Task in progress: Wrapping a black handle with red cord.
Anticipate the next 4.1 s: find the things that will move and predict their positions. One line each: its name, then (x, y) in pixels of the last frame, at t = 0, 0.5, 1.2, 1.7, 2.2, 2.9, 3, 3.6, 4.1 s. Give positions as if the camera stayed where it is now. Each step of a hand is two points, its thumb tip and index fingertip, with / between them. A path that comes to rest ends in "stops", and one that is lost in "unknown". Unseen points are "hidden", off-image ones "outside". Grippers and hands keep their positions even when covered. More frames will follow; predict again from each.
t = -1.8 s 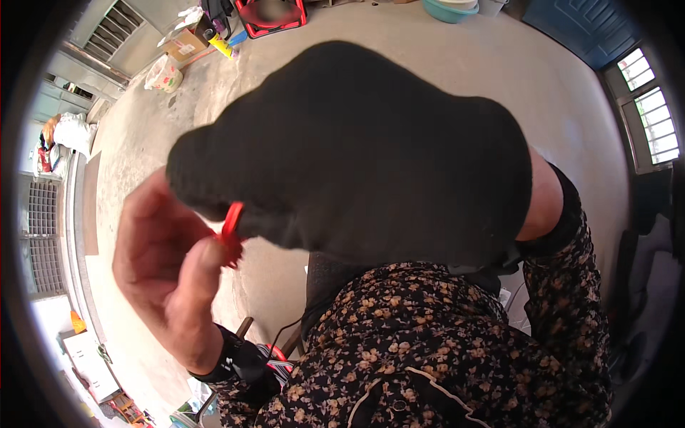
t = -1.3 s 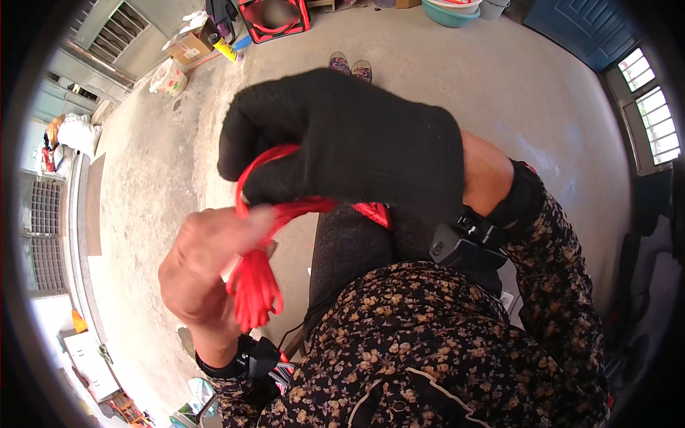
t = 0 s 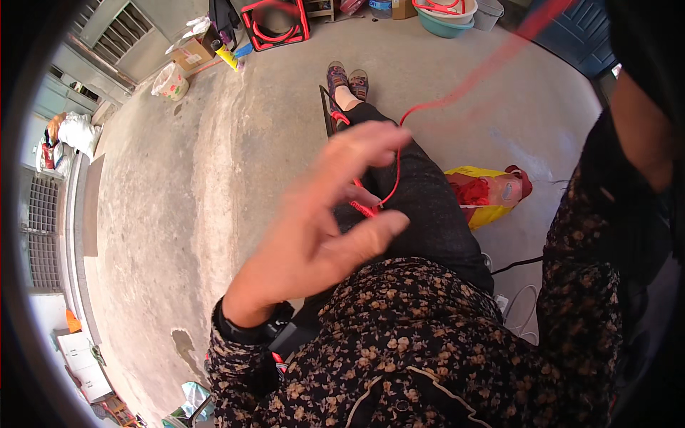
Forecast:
bundle of red cord: (541, 16) (276, 81) (254, 153) (258, 180) (378, 158) (363, 208) (361, 210) (392, 152) (322, 208)
left hand: (400, 219)/(401, 142) (249, 156)/(236, 105) (150, 153)/(165, 127) (250, 183)/(252, 178) (290, 195)/(313, 195) (281, 283)/(294, 279) (284, 288)/(295, 285) (282, 190)/(294, 167) (305, 200)/(313, 194)
right hand: (556, 90)/(540, 58) (322, 130)/(310, 96) (378, 114)/(321, 84) (382, 134)/(366, 118) (376, 159)/(371, 150) (356, 224)/(356, 201) (351, 227)/(352, 203) (398, 147)/(401, 135) (372, 171)/(362, 132)

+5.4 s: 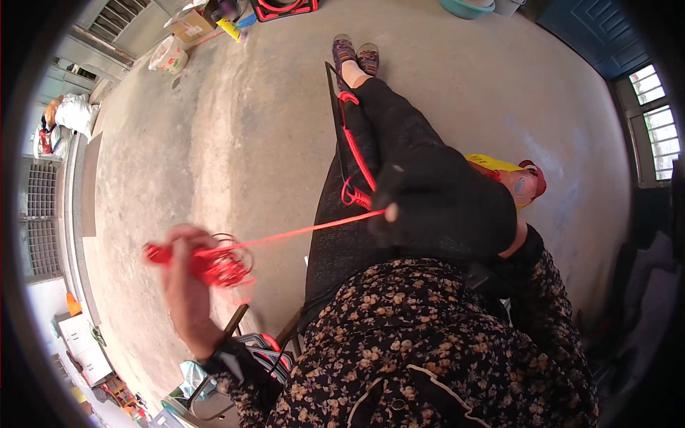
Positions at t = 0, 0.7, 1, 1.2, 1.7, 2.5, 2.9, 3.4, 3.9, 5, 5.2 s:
bundle of red cord: (203, 260) (345, 214) (288, 181) (340, 192) (470, 320) (399, 181) (382, 151) (258, 211) (269, 230) (340, 211) (280, 176)
left hand: (185, 237)/(194, 232) (353, 200)/(339, 185) (295, 182)/(301, 174) (351, 208)/(346, 189) (282, 201)/(351, 206) (290, 279)/(309, 288) (344, 188)/(347, 166) (209, 184)/(226, 182) (253, 198)/(269, 206) (352, 202)/(340, 188) (289, 191)/(284, 173)
right hand: (392, 231)/(387, 225) (444, 233)/(430, 220) (394, 145)/(385, 120) (367, 179)/(350, 155) (473, 224)/(459, 188) (384, 189)/(384, 169) (376, 143)/(371, 124) (357, 154)/(356, 113) (411, 230)/(401, 220) (423, 212)/(410, 202) (416, 136)/(407, 119)

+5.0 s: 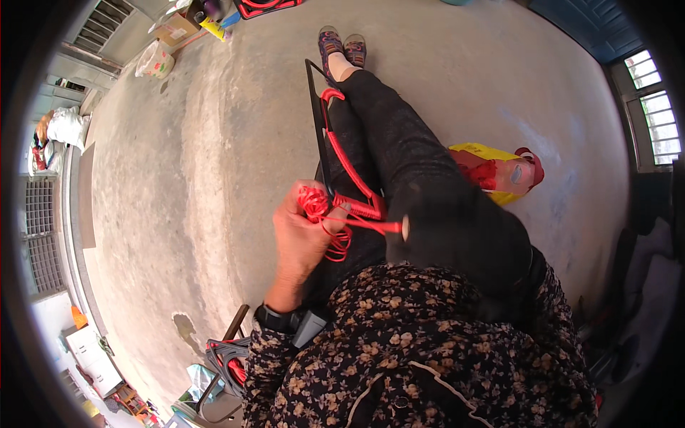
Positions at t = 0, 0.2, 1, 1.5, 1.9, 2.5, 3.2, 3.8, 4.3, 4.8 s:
bundle of red cord: (324, 217) (265, 184) (480, 257) (359, 210) (357, 211) (350, 219) (399, 188) (453, 152) (358, 185) (268, 212)
black metal frame with red-wrapped ring: (336, 146) (336, 146) (336, 146) (328, 150) (327, 151) (324, 154) (340, 154) (348, 155) stops
left hand: (339, 205)/(326, 192) (274, 198)/(268, 181) (250, 202)/(307, 189) (309, 254)/(316, 261) (292, 212)/(297, 199) (317, 217)/(322, 209) (344, 209)/(346, 214) (330, 252)/(336, 269) (346, 199)/(350, 182) (232, 202)/(255, 196)
right hand: (405, 218)/(391, 209) (397, 135)/(388, 118) (461, 225)/(434, 208) (354, 222)/(353, 204) (356, 223)/(356, 208) (356, 226)/(360, 218) (366, 217)/(372, 210) (466, 130)/(458, 117) (354, 164)/(351, 151) (357, 168)/(349, 136)

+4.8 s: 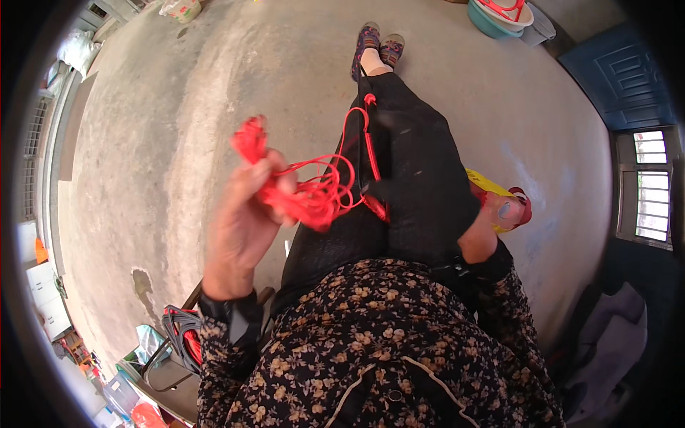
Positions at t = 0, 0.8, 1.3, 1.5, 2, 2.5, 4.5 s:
bundle of red cord: (291, 187) (349, 203) (292, 156) (341, 179) (406, 199) (459, 257) hidden
left hand: (255, 166)/(279, 167) (359, 199)/(355, 177) (288, 155)/(296, 147) (330, 192)/(332, 177) (312, 216)/(315, 200) (295, 256)/(299, 244) (362, 199)/(370, 195)
right hand: (383, 167)/(385, 133) (457, 283)/(442, 272) (473, 153)/(472, 142) (386, 182)/(379, 166) (444, 230)/(445, 205) (456, 251)/(447, 229) unknown

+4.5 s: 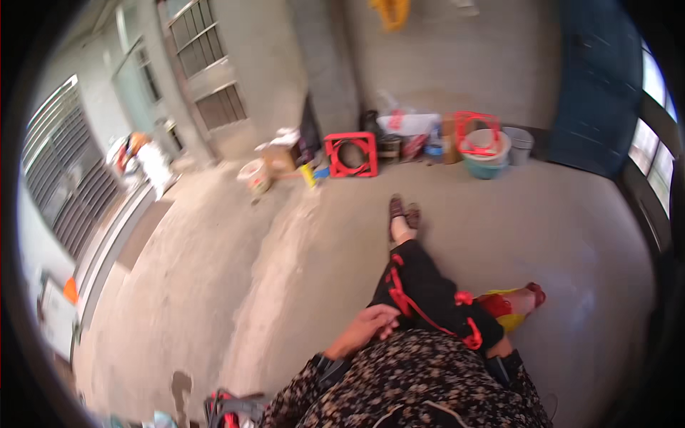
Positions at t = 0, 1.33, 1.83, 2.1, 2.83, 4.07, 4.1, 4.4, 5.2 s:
bundle of red cord: hidden hidden (463, 318) (471, 315) (474, 299) (398, 292) (394, 297) (359, 296) (376, 308)
left hand: (390, 315)/(396, 313) (369, 317)/(374, 315) (367, 319)/(373, 316) (370, 313)/(376, 311) (332, 282)/(348, 284) (384, 300)/(388, 294) (388, 302)/(392, 297) (348, 287)/(355, 291) (386, 310)/(381, 304)

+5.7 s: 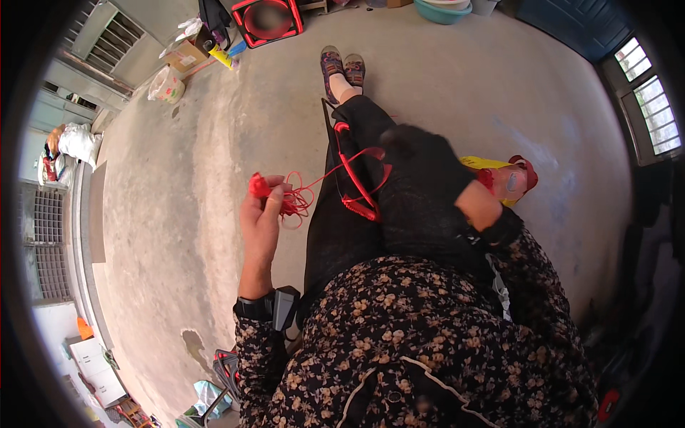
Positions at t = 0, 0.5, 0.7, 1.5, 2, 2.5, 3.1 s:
bundle of red cord: (278, 196) (350, 182) (403, 170) (352, 205) (335, 211) (338, 227) (339, 227)
black metal frame with red-wrapped ring: (346, 163) (346, 163) (346, 163) (340, 163) (316, 152) (311, 161) (312, 160)
left hand: (276, 186)/(280, 177) (330, 190)/(323, 174) (326, 185)/(348, 172) (308, 267)/(314, 275) (264, 202)/(286, 194) (276, 210)/(296, 202) (287, 219)/(298, 211)
right hand: (392, 147)/(383, 123) (364, 192)/(355, 180) (404, 202)/(369, 185) (347, 218)/(342, 199) (333, 222)/(337, 209) (346, 232)/(346, 224) (343, 229)/(343, 223)

